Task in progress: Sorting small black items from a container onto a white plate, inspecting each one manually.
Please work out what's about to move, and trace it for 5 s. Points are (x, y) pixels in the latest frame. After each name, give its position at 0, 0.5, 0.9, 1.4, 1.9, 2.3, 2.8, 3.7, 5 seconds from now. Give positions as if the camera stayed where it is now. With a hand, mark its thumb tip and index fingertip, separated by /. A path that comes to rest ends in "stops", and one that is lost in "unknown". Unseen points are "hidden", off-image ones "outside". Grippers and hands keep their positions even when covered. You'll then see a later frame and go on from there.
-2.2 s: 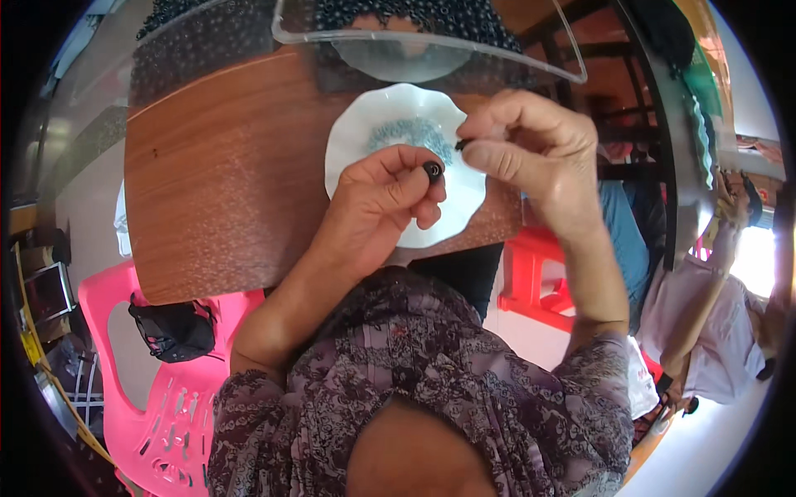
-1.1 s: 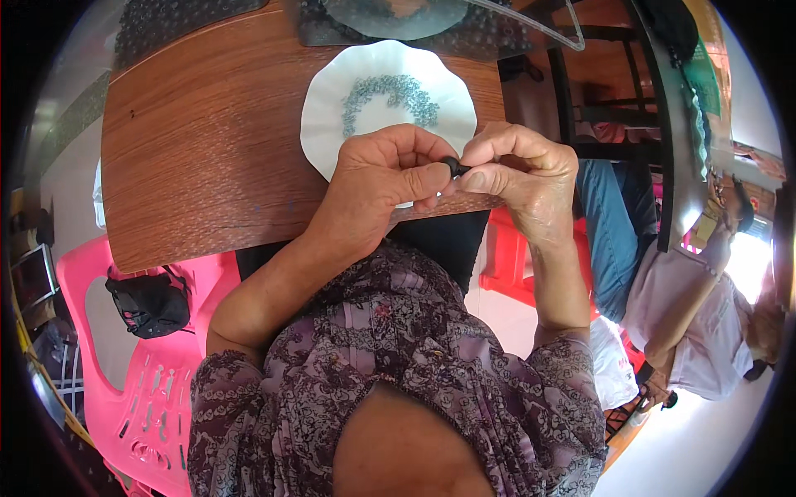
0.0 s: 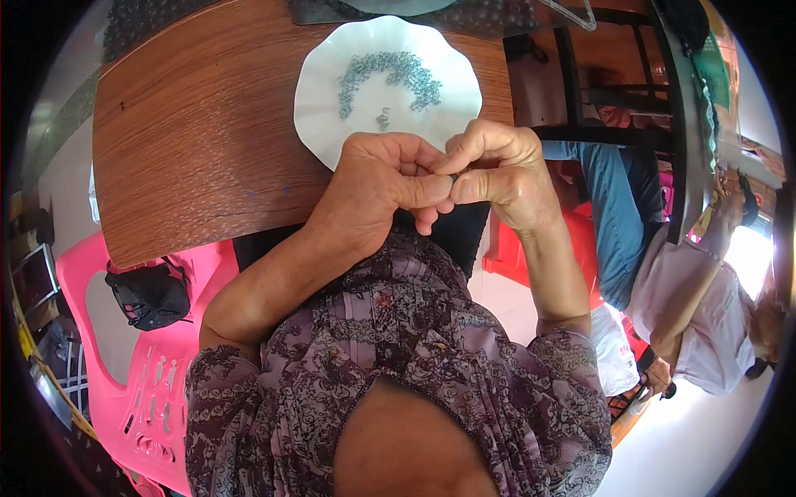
black cord-lock barrel: (453, 180) (459, 182) (453, 178) (234, 4) hidden hidden hidden hidden hidden
small metal spring: hidden hidden hidden hidden hidden (412, 123) (417, 115) (427, 117) (430, 127)
left hand: (449, 179)/(449, 173) (453, 174)/(457, 171) (445, 172)/(453, 169) (240, 15)/outside unknown
right hand: (452, 188)/(450, 172) (468, 189)/(464, 169) (467, 188)/(459, 164) (433, 125)/(416, 100) (406, 115)/(399, 108) (422, 128)/(424, 116) (425, 123)/(430, 102) (436, 126)/(443, 112) (439, 143)/(448, 128)

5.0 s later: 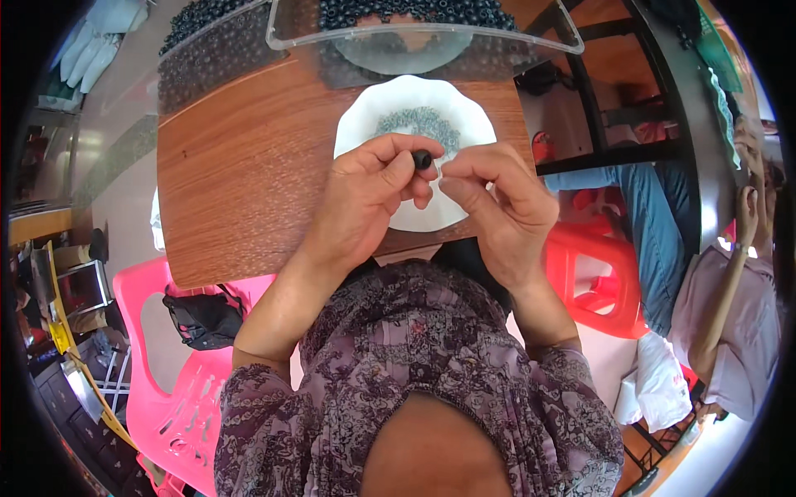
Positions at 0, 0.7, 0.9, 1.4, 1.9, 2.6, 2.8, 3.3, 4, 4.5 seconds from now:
black cord-lock barrel: (422, 159) (440, 196) (443, 195) (426, 160) (427, 161) (424, 151) (440, 168) (455, 186) (466, 193) (467, 208)
small black cord-lock plunger: hidden hidden hidden hidden hidden hidden (460, 165) (468, 191) (477, 198) (474, 211)
left hand: (409, 148)/(434, 149) (433, 198)/(443, 185) (436, 192)/(445, 182) (423, 157)/(433, 157) (417, 159)/(434, 159) (417, 166)/(429, 158) (432, 168)/(444, 160) (450, 189)/(456, 174) (461, 193)/(467, 185) (460, 201)/(467, 202)
right hand: (448, 186)/(453, 173) (447, 203)/(456, 185) (454, 195)/(460, 177) outside (417, 45)/(420, 37) (467, 112)/(463, 91) (465, 175)/(469, 151) (465, 204)/(477, 182) (480, 197)/(480, 176) (476, 215)/(464, 189)

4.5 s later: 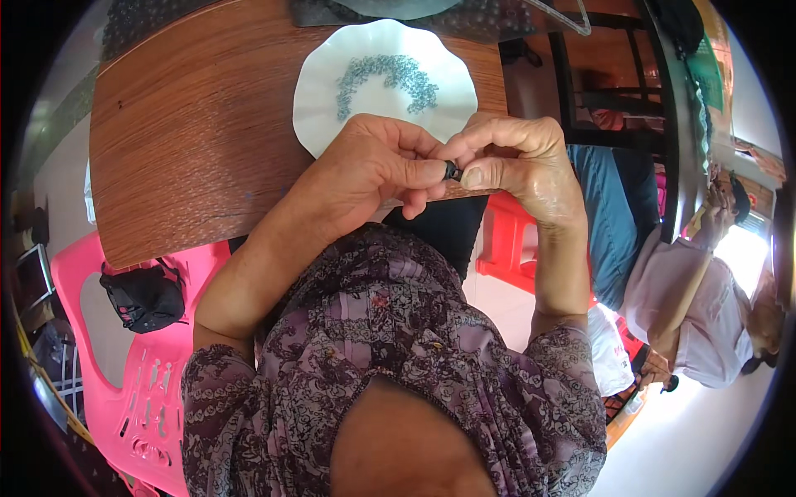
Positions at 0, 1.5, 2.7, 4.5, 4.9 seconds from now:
right hand: (461, 179)/(449, 149) (463, 171)/(464, 150) (457, 173)/(449, 147) (382, 124)/(363, 113) (410, 128)/(407, 105)

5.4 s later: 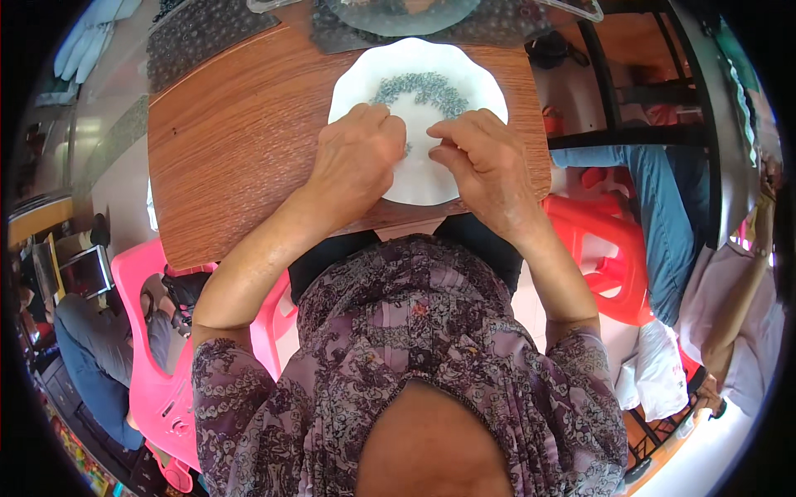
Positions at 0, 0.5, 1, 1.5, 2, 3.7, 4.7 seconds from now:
tangled clump of metal springs: (407, 149) (433, 144) (437, 145) (440, 140) (441, 139) (434, 138) (443, 135)
left hand: (389, 150)/(390, 146) (430, 146)/(427, 143) (432, 137)/(433, 153) (428, 138)/(419, 150) (429, 142)/(433, 131) (428, 127)/(421, 154) (435, 121)/(432, 153)
right hand: (446, 149)/(440, 131) (442, 156)/(441, 135) (447, 155)/(452, 136) (451, 148)/(458, 127) (445, 151)/(453, 133) (450, 142)/(453, 130) (452, 150)/(458, 135)

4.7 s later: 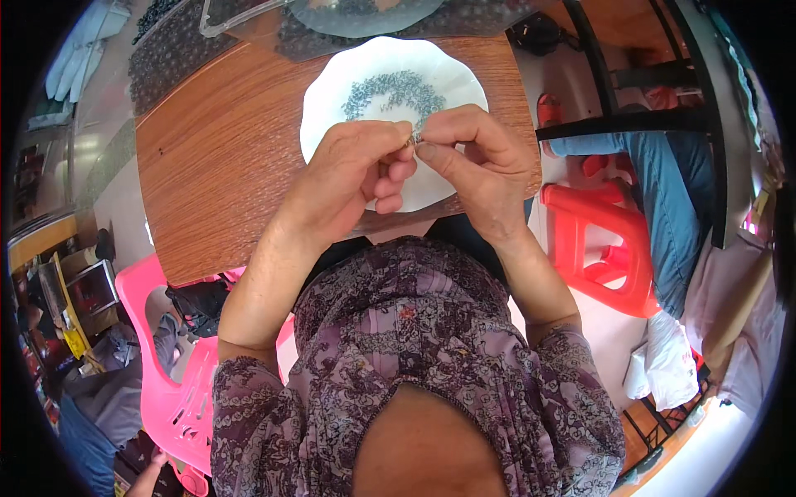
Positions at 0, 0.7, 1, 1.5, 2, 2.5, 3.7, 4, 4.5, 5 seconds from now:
tangled clump of metal springs: (414, 138) (415, 132) (410, 131) (404, 137) (406, 138) (403, 133) (397, 138) stops
left hand: (403, 124)/(403, 158) (405, 134)/(395, 131) (400, 138)/(396, 129) (398, 143)/(395, 131) (393, 128)/(399, 127) (406, 143)/(404, 135) (394, 142)/(389, 131) (397, 146)/(389, 135) (393, 138)/(388, 130) (392, 140)/(384, 133)
right hand: (426, 153)/(430, 137) (425, 136)/(425, 125) (424, 130)/(416, 128) (421, 131)/(412, 132) (422, 132)/(415, 131) (420, 129)/(415, 128) (412, 144)/(409, 144) (409, 148)/(409, 147) (413, 143)/(411, 136) (408, 151)/(410, 135)

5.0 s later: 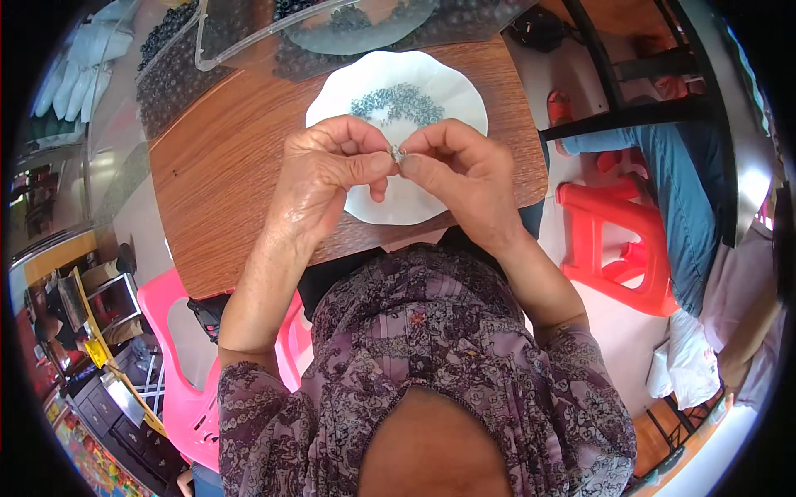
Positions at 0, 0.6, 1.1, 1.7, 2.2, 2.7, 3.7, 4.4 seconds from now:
right hand: (405, 165)/(407, 149) (409, 164)/(408, 152) (408, 163)/(407, 152) (405, 160)/(401, 149) (405, 169)/(403, 163) (395, 172)/(401, 152) (411, 161)/(414, 149) (416, 162)/(407, 168)

